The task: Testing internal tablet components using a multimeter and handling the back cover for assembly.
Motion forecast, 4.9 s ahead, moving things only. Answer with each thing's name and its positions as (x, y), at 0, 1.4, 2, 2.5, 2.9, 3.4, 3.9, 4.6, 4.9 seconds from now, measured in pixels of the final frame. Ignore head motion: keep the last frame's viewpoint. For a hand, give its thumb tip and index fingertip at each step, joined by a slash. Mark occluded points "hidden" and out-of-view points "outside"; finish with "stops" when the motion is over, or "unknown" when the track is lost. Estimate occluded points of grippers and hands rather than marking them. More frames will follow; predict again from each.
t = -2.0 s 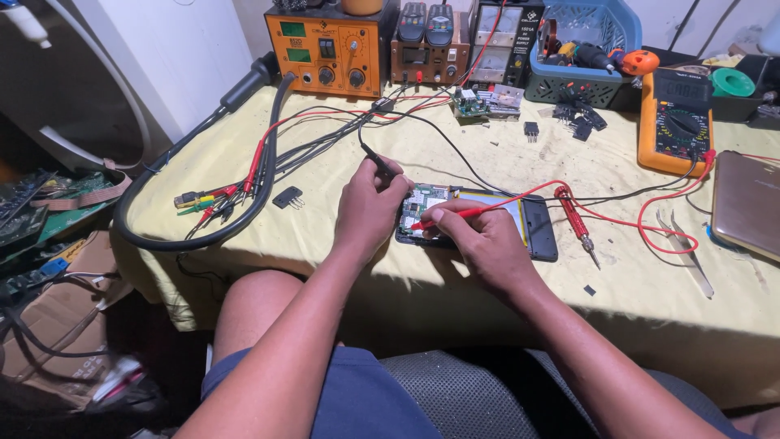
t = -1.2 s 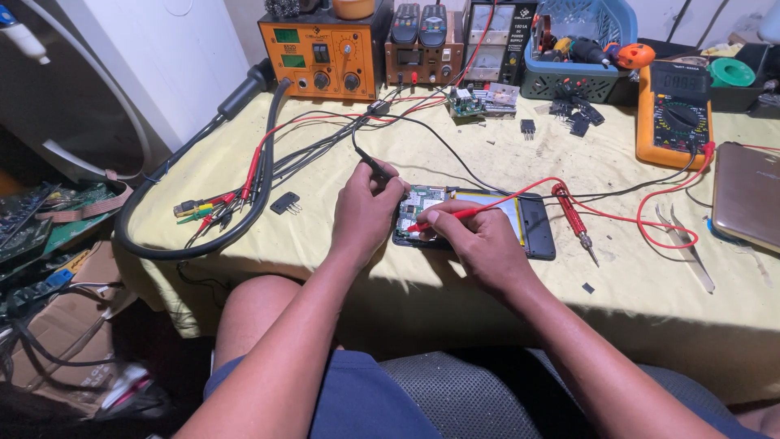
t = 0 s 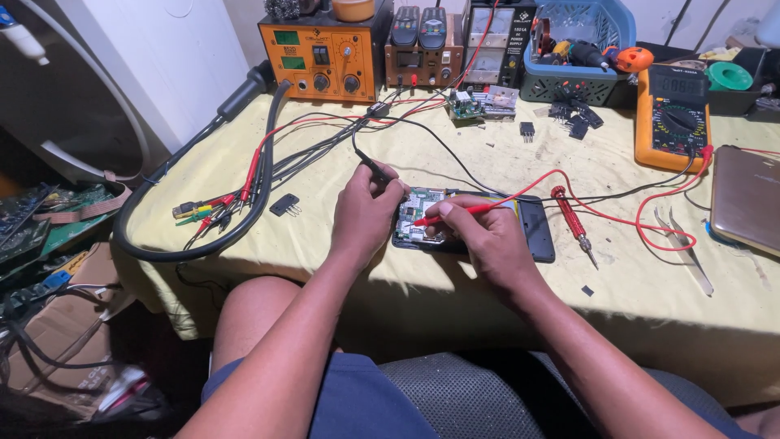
red multimeter probe: (456, 213) (495, 193) (492, 194) (490, 195) stops
right hand: (437, 209)/(421, 213) (483, 184)/(470, 183) (482, 185)/(468, 185) (480, 184)/(465, 186) (480, 185)/(465, 186) (479, 185)/(465, 186) (476, 186)/(463, 185) (473, 190)/(461, 185) (468, 192)/(458, 184)

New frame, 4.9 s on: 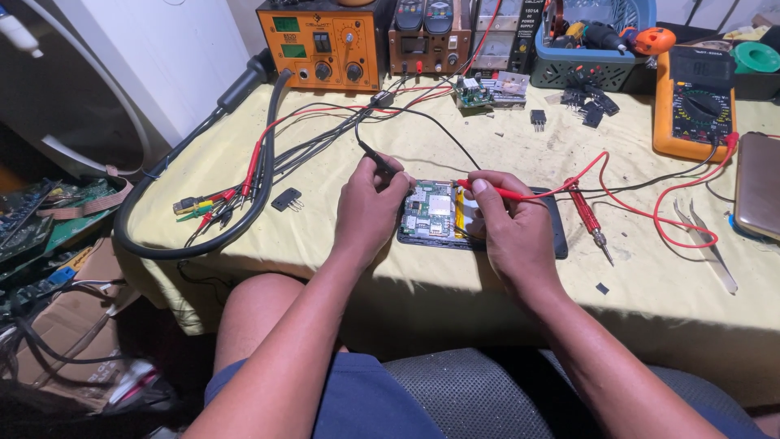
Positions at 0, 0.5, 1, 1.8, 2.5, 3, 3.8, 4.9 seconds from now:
red multimeter probe: (495, 190) (490, 193) (490, 194) (486, 193) (481, 196) (473, 201) stops
right hand: (476, 185)/(466, 177) (471, 189)/(466, 172) (471, 190)/(466, 172) (469, 193)/(464, 175) (464, 195)/(457, 178) (455, 200)/(448, 184) stops

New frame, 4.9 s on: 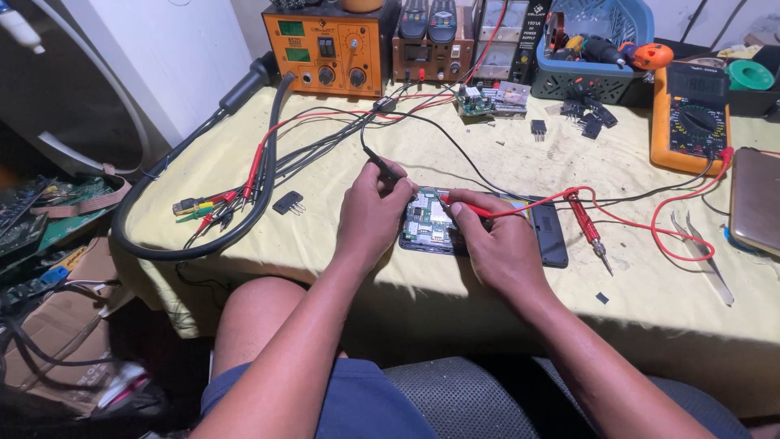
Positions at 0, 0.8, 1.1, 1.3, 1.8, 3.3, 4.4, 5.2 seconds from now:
red multimeter probe: (473, 209) (472, 208) (477, 204) (492, 194) (498, 191) (493, 194) (462, 224) (461, 224)
right hand: (458, 210)/(446, 193) (458, 210)/(446, 193) (459, 203)/(450, 187) (485, 188)/(475, 176) (492, 185)/(482, 174) (494, 179)/(471, 185) (439, 225)/(428, 226) (437, 227)/(424, 227)

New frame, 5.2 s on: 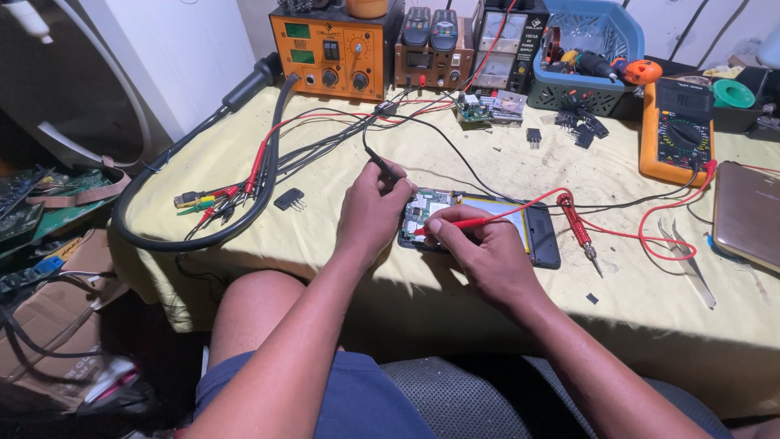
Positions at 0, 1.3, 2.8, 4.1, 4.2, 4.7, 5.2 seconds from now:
red multimeter probe: (458, 224) (480, 204) outside hidden hidden hidden hidden
black multimeter probe: (383, 166) (388, 161) outside (745, 376) (749, 377) (692, 411) (692, 411)
left hand: (407, 187)/(405, 181) (409, 179)/(410, 170) (437, 222)/(435, 206) (434, 229)/(430, 208) (434, 228)/(430, 209) (438, 228)/(426, 206) (435, 228)/(423, 205)
right hand: (435, 226)/(423, 226) (462, 191)/(448, 183) outside (763, 389)/(750, 347) (778, 361)/(759, 333) (757, 258)/outside (692, 232)/outside

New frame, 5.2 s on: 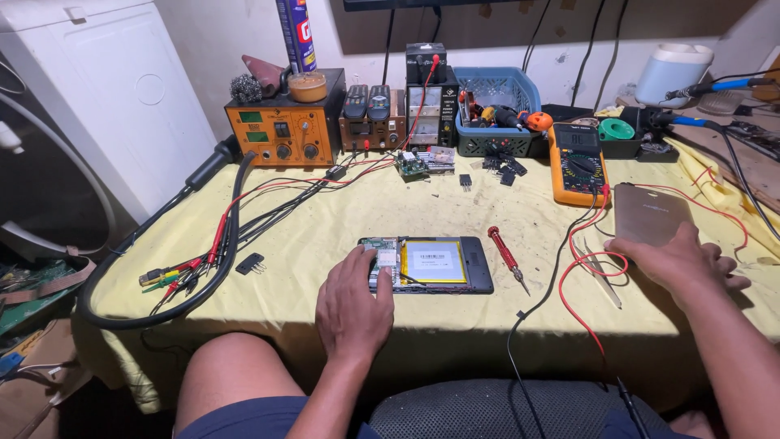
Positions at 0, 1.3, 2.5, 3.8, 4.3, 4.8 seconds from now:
gold tablet back cover: (654, 222) (419, 262) (425, 259) (544, 217) (541, 224) (535, 226)
left hand: (384, 271)/(373, 251) (361, 257)/(349, 247) (384, 275)/(352, 254) (370, 279)/(363, 263) (389, 268)/(382, 253) (411, 257)/(401, 246)
right hand: (603, 244)/(682, 234) (470, 303)/(433, 225) (472, 267)/(495, 245) (584, 251)/(595, 241) (585, 252)/(597, 246) (589, 249)/(586, 246)

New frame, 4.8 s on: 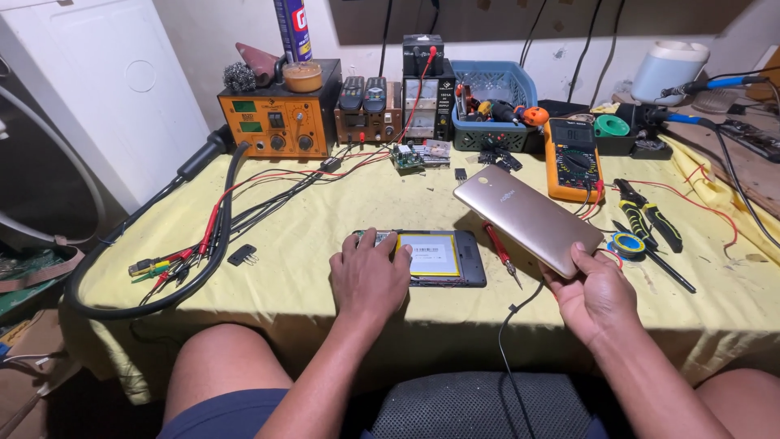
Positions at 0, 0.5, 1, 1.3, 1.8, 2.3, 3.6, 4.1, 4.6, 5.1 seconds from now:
gold tablet back cover: (526, 219) (525, 223) (524, 226) (525, 226) (525, 226) (525, 204) (421, 249) (422, 256) stops
left hand: (404, 248)/(394, 238) (400, 247)/(392, 236) (409, 246)/(397, 238) (410, 247)/(399, 238) (411, 246)/(400, 237) (374, 237)/(372, 222) (351, 259)/(348, 256) (356, 262)/(351, 258) (374, 268)/(355, 247) (369, 265)/(350, 245)
right hand: (578, 242)/(576, 239) (574, 242)/(571, 238) (572, 248)/(574, 240) (573, 247)/(572, 238) (574, 246)/(573, 235) (582, 230)/(587, 223) (462, 261)/(488, 235) (469, 272)/(495, 242) (469, 260)/(503, 238) (486, 244)/(501, 245)

